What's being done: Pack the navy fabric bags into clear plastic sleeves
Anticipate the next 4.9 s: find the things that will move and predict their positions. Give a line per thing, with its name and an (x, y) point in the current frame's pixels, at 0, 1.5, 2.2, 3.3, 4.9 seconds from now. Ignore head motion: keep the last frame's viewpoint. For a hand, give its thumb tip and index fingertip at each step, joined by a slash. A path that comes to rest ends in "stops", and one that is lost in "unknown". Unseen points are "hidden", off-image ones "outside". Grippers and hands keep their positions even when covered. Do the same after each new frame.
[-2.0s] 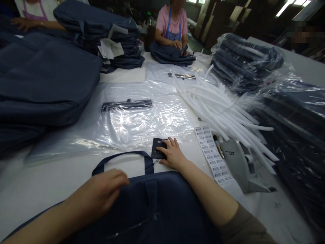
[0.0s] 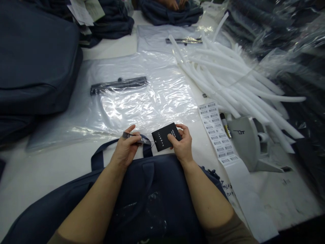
black and white hang tags: (158, 138) (156, 136) (159, 134) (152, 142) (168, 138)
left hand: (141, 136)/(135, 126) (138, 132)/(130, 126) (165, 118)/(160, 118) (137, 154)/(132, 156) (172, 134)/(167, 126)
right hand: (169, 134)/(175, 126) (171, 133)/(175, 127) (156, 131)/(160, 122) (170, 125)/(169, 124) (181, 122)/(179, 125)

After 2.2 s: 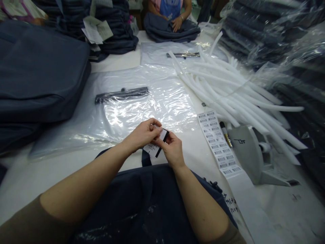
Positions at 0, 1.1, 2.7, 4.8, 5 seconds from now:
navy fabric duffel bag: (140, 207) (140, 207) (140, 207) (123, 217) (114, 220)
black and white hang tags: (157, 143) (151, 151) (167, 148) hidden hidden
left hand: (164, 127)/(159, 126) (135, 163)/(130, 165) (170, 143)/(165, 134) unknown
right hand: (155, 139)/(159, 131) (169, 134)/(168, 132) (179, 132)/(178, 134) (169, 179)/(160, 178) (164, 171)/(160, 173)

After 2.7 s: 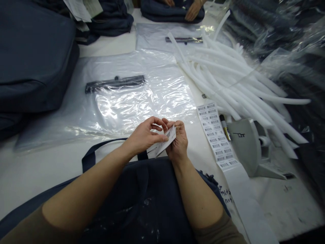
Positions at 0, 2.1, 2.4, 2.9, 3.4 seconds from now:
navy fabric duffel bag: (137, 205) (114, 211) (108, 213) (107, 220) hidden
right hand: (177, 124)/(176, 126) (165, 173)/(157, 171) (160, 165)/(156, 166) (132, 174)/(133, 161) (149, 115)/(147, 113)

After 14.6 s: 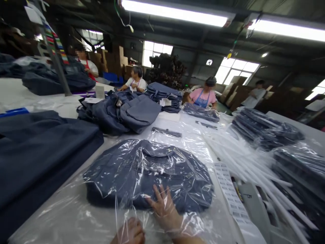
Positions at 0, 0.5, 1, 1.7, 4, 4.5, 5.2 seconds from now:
navy fabric duffel bag: (148, 176) (145, 180) (140, 183) (151, 180) (150, 205) (154, 210) (135, 199)
clear plastic sleeve: (147, 191) (143, 197) (139, 196) (154, 195) (150, 208) (153, 213) (134, 201)
right hand: (153, 206)/(145, 197) (147, 215)/(141, 205) (146, 222)/(141, 206) outside (240, 242)/outside outside outside

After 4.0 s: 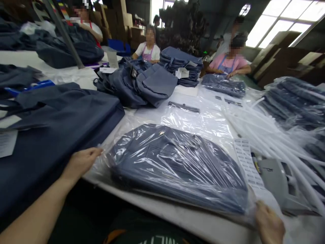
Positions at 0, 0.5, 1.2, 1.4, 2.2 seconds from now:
navy fabric duffel bag: (175, 166) (178, 170) (160, 161) (170, 162) (185, 170)
clear plastic sleeve: (175, 168) (178, 172) (160, 162) (170, 164) (183, 172)
left hand: (101, 152)/(99, 156) (127, 199)/(131, 186) (142, 164)/(134, 167) (142, 164)/(133, 167) (90, 153)/(92, 157)
right hand: (255, 201)/(256, 210) (259, 207)/(258, 213) (279, 211)/(287, 214) (219, 216)/(215, 197) (189, 207)/(182, 187)

